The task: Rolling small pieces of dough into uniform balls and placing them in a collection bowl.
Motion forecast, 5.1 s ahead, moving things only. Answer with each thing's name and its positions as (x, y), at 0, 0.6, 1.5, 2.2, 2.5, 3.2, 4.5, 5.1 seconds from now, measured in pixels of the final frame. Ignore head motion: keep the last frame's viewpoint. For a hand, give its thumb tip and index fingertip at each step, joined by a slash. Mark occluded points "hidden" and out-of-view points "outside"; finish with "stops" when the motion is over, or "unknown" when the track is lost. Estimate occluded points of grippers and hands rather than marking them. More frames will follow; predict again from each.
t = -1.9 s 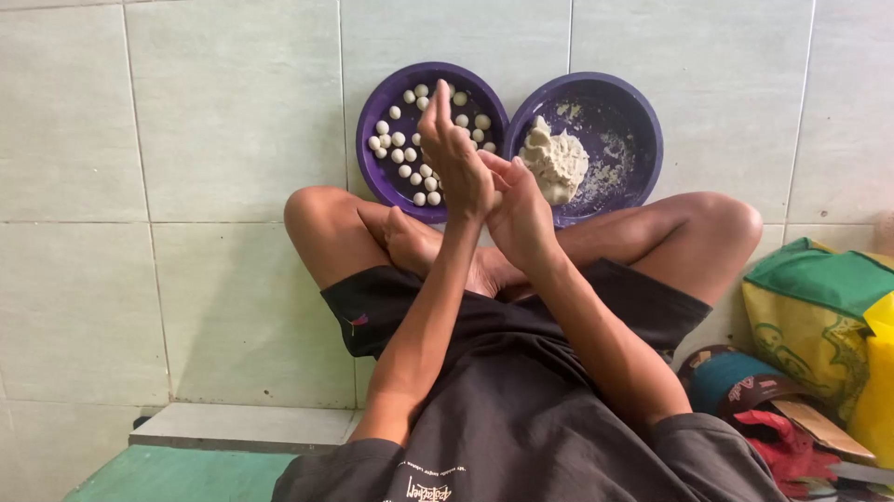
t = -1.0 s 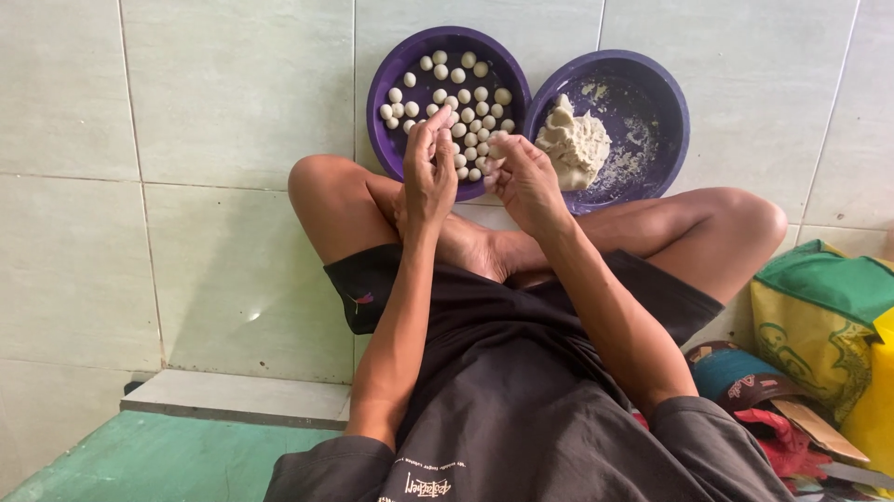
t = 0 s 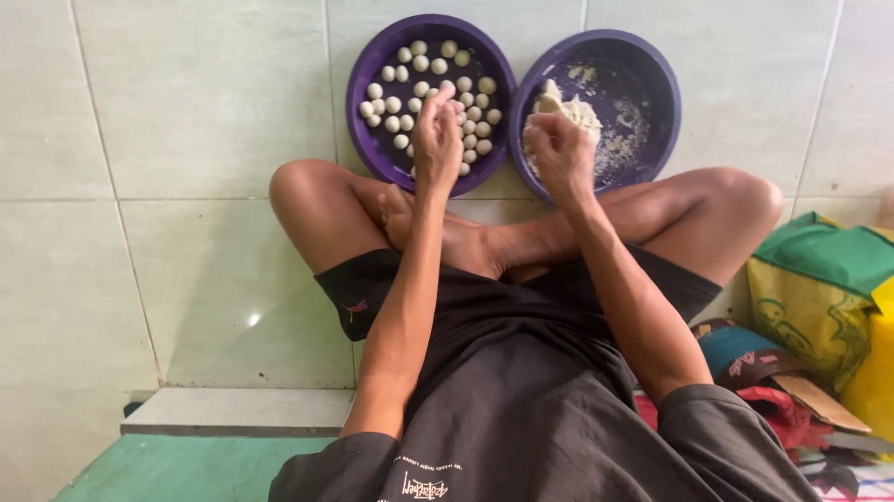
left hand: (447, 106)/(450, 85) (528, 149)/(531, 111) (522, 146)/(517, 106) (522, 148)/(519, 110) (520, 148)/(514, 110) (561, 148)/(565, 134) (569, 167)/(573, 137) (567, 160)/(580, 128)
right hand: (533, 131)/(524, 128) (551, 112)/(568, 82) (570, 128)/(566, 127) (565, 131)/(565, 143) (570, 144)/(572, 132) (564, 149)/(568, 133) (565, 148)/(552, 157) (555, 156)/(547, 154)

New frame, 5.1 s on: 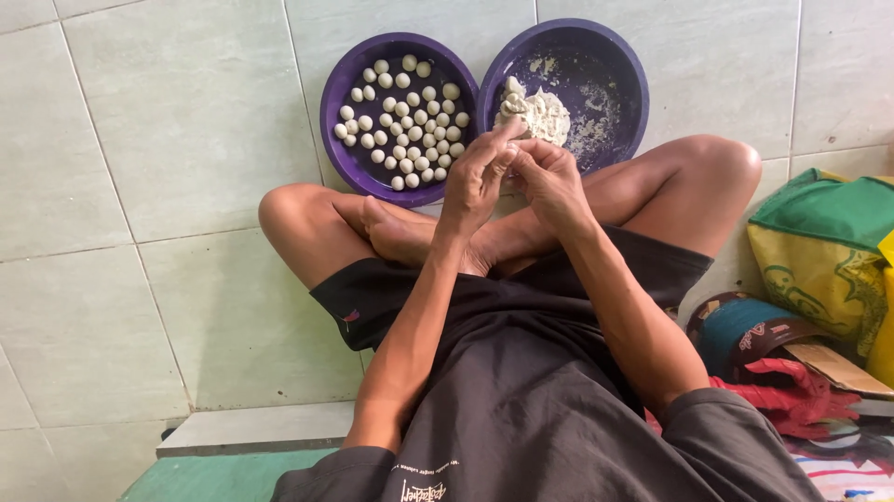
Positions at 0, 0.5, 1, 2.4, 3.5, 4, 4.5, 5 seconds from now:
small white dough ball: (514, 137) (513, 129) (495, 168) hidden hidden hidden hidden (496, 197)
left hand: (515, 152)/(522, 119) (459, 131)/(460, 92) (490, 137)/(475, 91) (475, 147)/(454, 95) (514, 183)/(495, 111) (465, 150)/(449, 77) (493, 177)/(478, 104) (447, 143)/(426, 69)
right hand: (508, 150)/(502, 149) (518, 129)/(506, 125) (514, 117)/(481, 87) (479, 149)/(478, 104) (512, 145)/(499, 102) (493, 165)/(476, 122) (510, 152)/(487, 115) (536, 148)/(494, 98)

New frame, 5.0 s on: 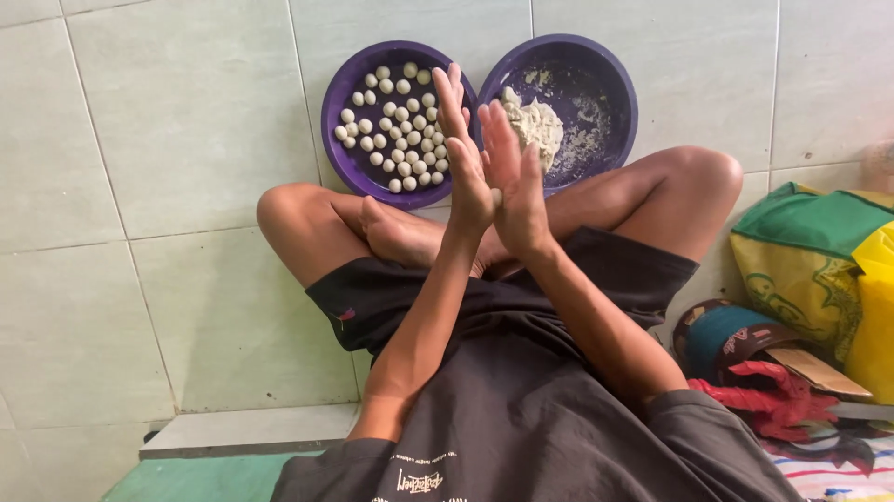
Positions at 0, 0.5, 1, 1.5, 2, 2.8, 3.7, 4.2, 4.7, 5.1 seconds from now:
small white dough ball: (496, 197) (495, 170) (493, 150) hidden hidden hidden hidden hidden (473, 188) (479, 199)
left hand: (452, 142)/(432, 73) (424, 136)/(404, 85) (436, 143)/(435, 112) (460, 131)/(454, 86) (440, 134)/(426, 90) (432, 131)/(420, 102) (430, 146)/(428, 76) (474, 178)/(458, 110) (428, 159)/(424, 78) (439, 170)/(428, 84)
right hand: (535, 150)/(495, 104) (495, 150)/(484, 135) (496, 144)/(486, 122) (501, 156)/(494, 123) (479, 139)/(465, 98) (487, 135)/(490, 105) (480, 166)/(457, 131) (509, 134)/(477, 79) (506, 140)/(474, 99) (508, 146)/(472, 107)

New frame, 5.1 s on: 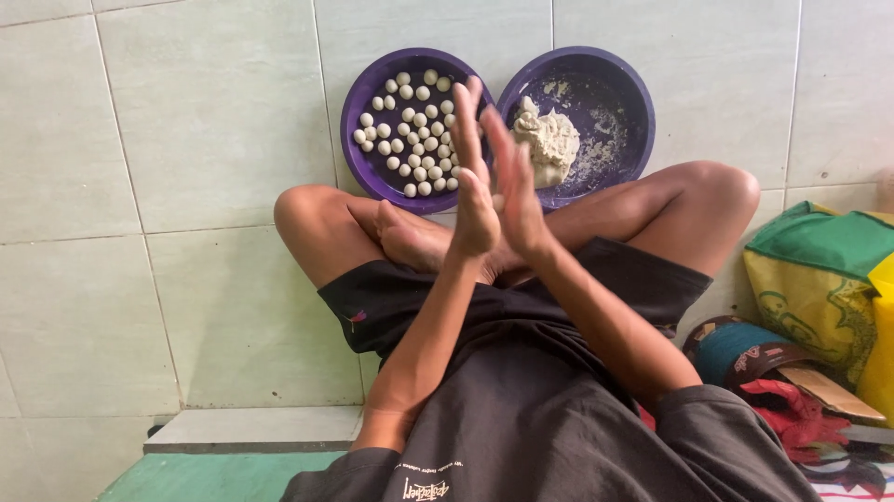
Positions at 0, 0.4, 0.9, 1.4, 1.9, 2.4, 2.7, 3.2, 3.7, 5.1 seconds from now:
small white dough ball: (497, 204) (511, 211) (508, 212) (514, 206) (498, 196) (483, 187) (460, 182) hidden hidden hidden
left hand: (461, 173)/(453, 88) (477, 186)/(468, 106) (479, 179)/(459, 105) (497, 187)/(481, 116) (499, 195)/(491, 117) (433, 129)/(421, 70) (358, 120)/(350, 95) (440, 129)/(441, 109) (503, 147)/(502, 124) (547, 144)/(547, 144)
right hand: (530, 152)/(493, 113) (570, 132)/(545, 73) (559, 160)/(533, 106) (554, 143)/(531, 88) (542, 133)/(500, 104) (510, 148)/(457, 141) (462, 162)/(444, 163) (499, 159)/(487, 146) (533, 119)/(534, 110) (553, 159)/(559, 146)

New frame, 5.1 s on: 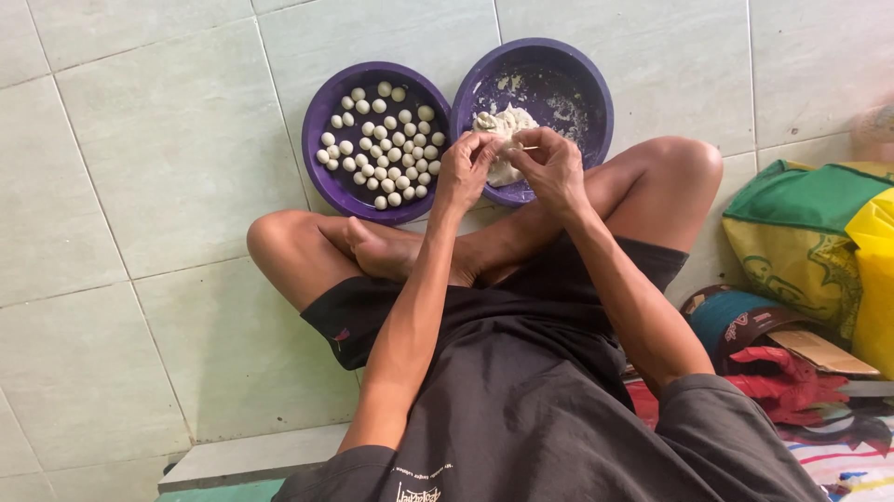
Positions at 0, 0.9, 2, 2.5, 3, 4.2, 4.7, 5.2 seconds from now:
left hand: (503, 139)/(505, 139) (465, 138)/(476, 139) (462, 150)/(449, 104) (455, 148)/(443, 95) (456, 169)/(451, 109) (452, 170)/(440, 90) (473, 188)/(460, 113) (445, 178)/(438, 93)
right hand: (511, 153)/(517, 139) (506, 157)/(507, 133) (498, 111)/(471, 97) (472, 154)/(451, 111) (493, 142)/(467, 119) (505, 143)/(477, 103) (522, 127)/(489, 82) (508, 131)/(478, 80)

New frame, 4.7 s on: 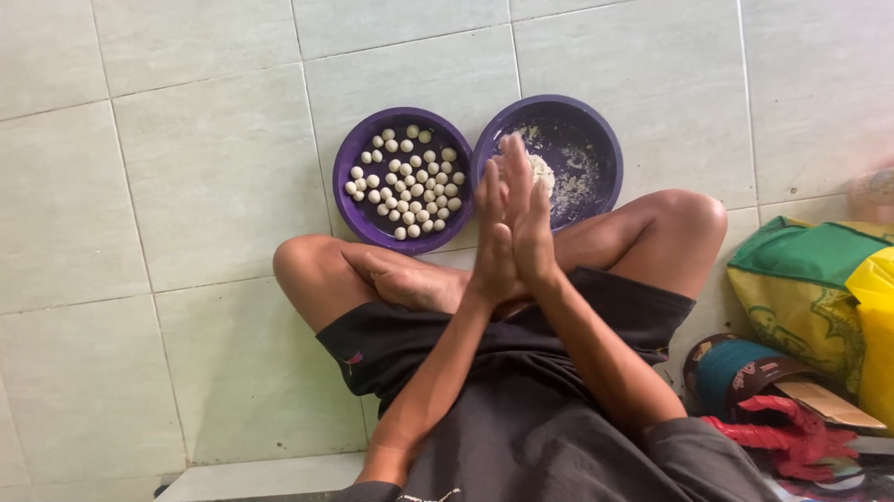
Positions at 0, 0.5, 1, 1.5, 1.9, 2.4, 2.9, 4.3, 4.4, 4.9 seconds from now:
small white dough ball: hidden hidden (496, 242) (491, 238) (493, 214) (492, 212) (482, 214) (501, 202) stops
left hand: (503, 227)/(494, 161) (480, 216)/(475, 143) (443, 201)/(456, 139) (417, 184)/(405, 144) (485, 215)/(483, 196) (495, 221)/(478, 183) (486, 220)/(473, 189) (499, 213)/(493, 194) (497, 213)/(492, 193) (507, 216)/(504, 191)
right hand: (549, 175)/(520, 135) (538, 179)/(510, 133) (527, 188)/(496, 155) (513, 204)/(474, 173) (512, 207)/(489, 181) (489, 215)/(488, 197) (487, 208)/(480, 204) (509, 198)/(506, 188) (508, 197)/(503, 192) (513, 199)/(501, 205)

